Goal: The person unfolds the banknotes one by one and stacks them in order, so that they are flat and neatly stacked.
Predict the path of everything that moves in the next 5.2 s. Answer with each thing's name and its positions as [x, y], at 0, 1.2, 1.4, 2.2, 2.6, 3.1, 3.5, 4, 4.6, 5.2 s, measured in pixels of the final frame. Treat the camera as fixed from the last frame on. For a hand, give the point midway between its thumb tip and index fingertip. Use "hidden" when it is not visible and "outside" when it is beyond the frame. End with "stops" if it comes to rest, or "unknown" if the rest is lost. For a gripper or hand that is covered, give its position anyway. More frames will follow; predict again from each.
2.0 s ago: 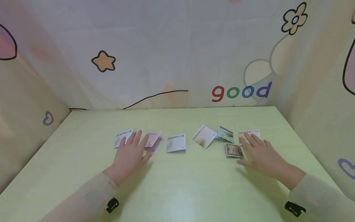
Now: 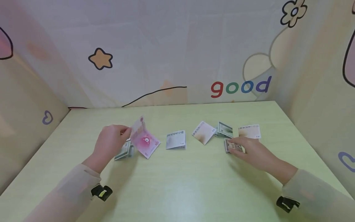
pink 100 banknote: [144, 138] [168, 143] [174, 143] [186, 145] [191, 147] [196, 155] [199, 163] [202, 174] stops
left hand: [136, 130] [157, 134] [162, 135] [174, 136] [173, 141] [176, 156] [178, 166] [179, 176] unknown
right hand: [225, 145] [211, 151] [208, 152] [206, 152] [212, 148] [218, 151] [218, 153] [219, 164] [220, 175] [208, 176]

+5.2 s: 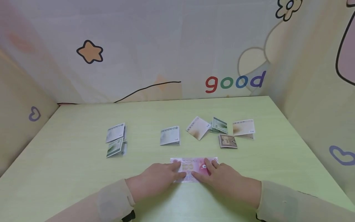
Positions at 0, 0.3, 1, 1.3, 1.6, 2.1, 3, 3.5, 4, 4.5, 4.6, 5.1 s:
green 50 banknote: [116, 132] [116, 132] [116, 132] [116, 132] [116, 132] [116, 132] [120, 129] [121, 128] [113, 128] [110, 124] [112, 122] [119, 115]
left hand: [182, 172] [181, 174] [140, 137] [127, 133] [122, 135] [124, 137] [123, 134] [126, 132] [111, 126] [103, 118] [103, 117] [106, 113]
right hand: [202, 172] [201, 174] [202, 173] [201, 174] [198, 179] stops

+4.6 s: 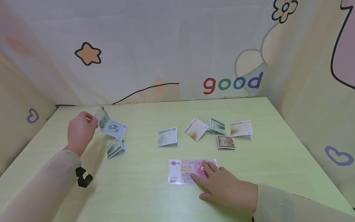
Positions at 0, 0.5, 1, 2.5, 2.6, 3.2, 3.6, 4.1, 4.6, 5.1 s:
green 50 banknote: [109, 124] [117, 117] [131, 123] [174, 145] [175, 145] [179, 151] [185, 154] [191, 160] [194, 166] [195, 170]
left hand: [101, 118] [105, 115] [116, 121] [155, 142] [156, 143] [162, 147] [166, 154] [170, 161] [172, 168] [173, 171]
right hand: [195, 181] [197, 180] [194, 173] [196, 146] [198, 146] [202, 146] [207, 146] [211, 149] [213, 153] [213, 158]

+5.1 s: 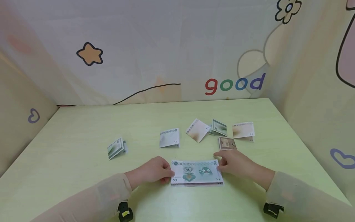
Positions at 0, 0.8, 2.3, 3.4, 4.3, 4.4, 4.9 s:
left hand: [174, 172] [175, 173] [187, 181] [188, 187] [178, 144] [178, 141] [179, 138]
right hand: [214, 159] [213, 161] [207, 174] [194, 188] stops

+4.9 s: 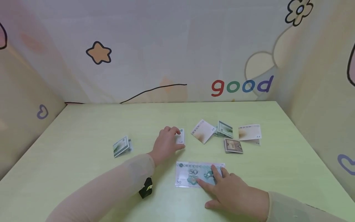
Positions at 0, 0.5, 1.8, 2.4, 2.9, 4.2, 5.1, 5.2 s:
green 50 banknote: [180, 136] [176, 139] [167, 141] [179, 136] [189, 134] [199, 157] [202, 172] [202, 173]
left hand: [184, 138] [179, 135] [160, 125] [166, 122] [171, 126] [177, 155] [179, 170] [179, 170]
right hand: [200, 188] [200, 187] [198, 171] [197, 157] [206, 148] [221, 157] [224, 171] [223, 171]

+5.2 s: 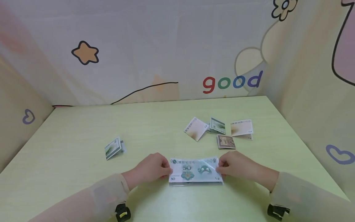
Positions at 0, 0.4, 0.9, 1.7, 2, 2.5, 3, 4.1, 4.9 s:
left hand: [173, 169] [173, 171] [174, 169] [181, 175] [181, 175] [187, 165] [197, 136] [206, 128] [189, 121]
right hand: [217, 168] [217, 170] [216, 169] [209, 171] [204, 175] [196, 183] stops

